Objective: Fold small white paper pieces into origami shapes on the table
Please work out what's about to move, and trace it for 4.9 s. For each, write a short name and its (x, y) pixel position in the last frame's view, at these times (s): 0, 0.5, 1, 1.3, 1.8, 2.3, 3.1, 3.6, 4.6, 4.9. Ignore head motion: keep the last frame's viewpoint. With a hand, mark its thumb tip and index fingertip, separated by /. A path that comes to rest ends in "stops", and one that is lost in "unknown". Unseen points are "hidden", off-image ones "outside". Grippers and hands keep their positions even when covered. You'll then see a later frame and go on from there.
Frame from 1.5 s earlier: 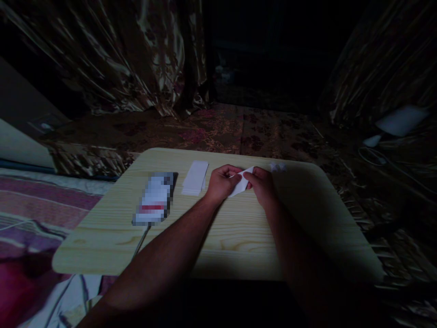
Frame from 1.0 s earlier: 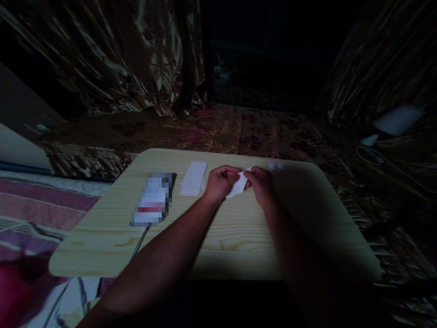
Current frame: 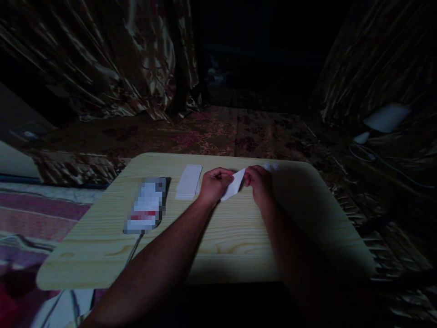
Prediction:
right hand: (247, 168)/(247, 173) (243, 172)/(245, 175) (240, 173)/(239, 175) (239, 173)/(238, 174) (237, 175)/(237, 177) (237, 175)/(240, 180) (241, 171)/(247, 176) (245, 170)/(244, 172) (238, 175)/(241, 179) (237, 175)/(238, 179)

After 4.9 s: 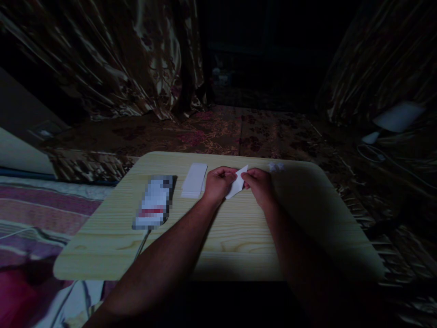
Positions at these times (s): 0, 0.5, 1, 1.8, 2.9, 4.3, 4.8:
right hand: (242, 174)/(244, 178) (241, 174)/(242, 177) (245, 172)/(249, 178) (257, 168)/(260, 170) (244, 171)/(245, 179) (254, 165)/(249, 170) (243, 173)/(244, 177)

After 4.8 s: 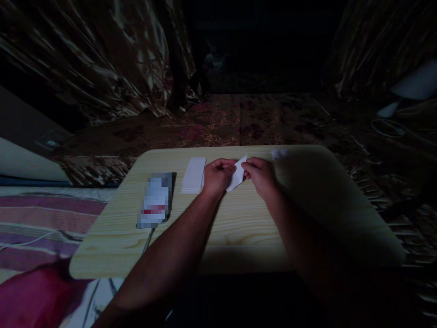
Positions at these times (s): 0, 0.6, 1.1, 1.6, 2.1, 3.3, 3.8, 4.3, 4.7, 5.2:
left hand: (236, 166)/(235, 163) (234, 166)/(233, 163) (233, 166)/(232, 162) (234, 166)/(233, 163) (229, 164)/(228, 160) (233, 165)/(231, 161) (238, 167)/(235, 167) (237, 166)/(233, 170) (226, 160)/(223, 165) (230, 161)/(226, 166)
right hand: (242, 164)/(243, 168) (240, 164)/(242, 170) (237, 165)/(242, 175) (234, 169)/(236, 174) (233, 170)/(239, 177) (239, 166)/(241, 168) (240, 167)/(241, 169) (239, 170)/(240, 172) (240, 172)/(240, 173) (238, 168)/(238, 169)

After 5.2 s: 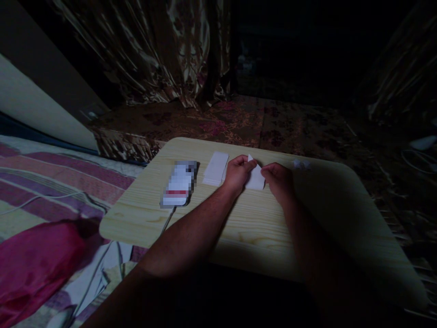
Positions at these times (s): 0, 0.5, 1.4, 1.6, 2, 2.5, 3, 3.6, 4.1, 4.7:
left hand: (258, 162)/(253, 165) (261, 166)/(260, 163) (251, 155)/(252, 156) (260, 163)/(256, 164) (265, 168)/(260, 170) (254, 159)/(247, 165) (259, 165)/(256, 164) (263, 168)/(261, 164) stops

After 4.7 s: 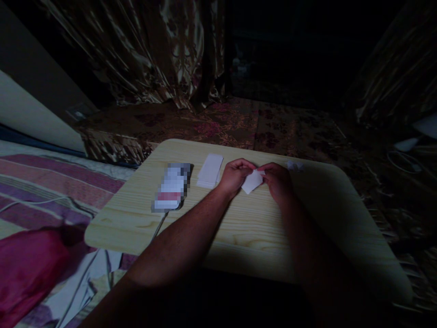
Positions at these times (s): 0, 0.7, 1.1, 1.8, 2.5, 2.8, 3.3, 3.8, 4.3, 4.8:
white folded origami paper: (253, 180) (253, 181) (254, 182) (253, 175) (255, 182) (256, 179) (258, 182) (264, 178) (264, 180) (261, 183)
left hand: (254, 171)/(254, 168) (253, 171)/(254, 169) (258, 172)/(255, 168) (254, 167)/(251, 164) (257, 170)/(254, 166) (255, 168)/(251, 165) (257, 171)/(252, 169) (261, 174)/(258, 175) (257, 175)/(254, 179) (259, 175)/(253, 173)

